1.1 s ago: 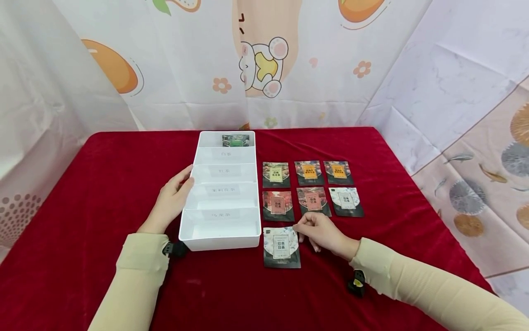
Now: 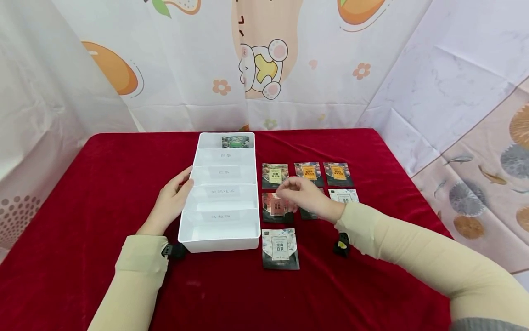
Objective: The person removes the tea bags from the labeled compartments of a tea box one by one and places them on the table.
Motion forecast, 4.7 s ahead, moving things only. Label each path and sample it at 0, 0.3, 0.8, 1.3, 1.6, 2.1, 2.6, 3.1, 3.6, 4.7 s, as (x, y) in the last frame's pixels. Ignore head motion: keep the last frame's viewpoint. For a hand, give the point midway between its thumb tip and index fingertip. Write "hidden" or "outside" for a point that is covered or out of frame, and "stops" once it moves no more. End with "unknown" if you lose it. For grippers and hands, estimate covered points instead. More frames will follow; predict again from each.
right hand: (275, 194) (266, 169) (260, 136) (245, 131) (242, 133) (240, 137) (240, 139) (241, 143) (241, 141) (240, 133)

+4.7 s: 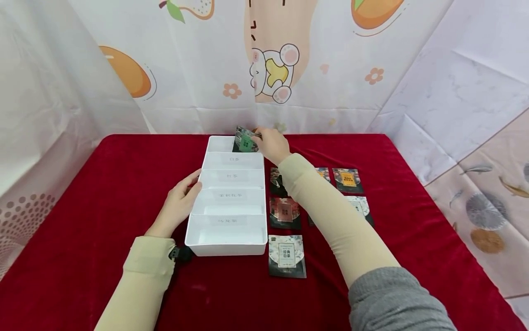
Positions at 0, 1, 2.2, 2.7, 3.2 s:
green tea bag: (246, 142) (257, 139) (311, 208) (328, 237) (334, 246)
right hand: (249, 136) (269, 130) (320, 193) (335, 222) (340, 231)

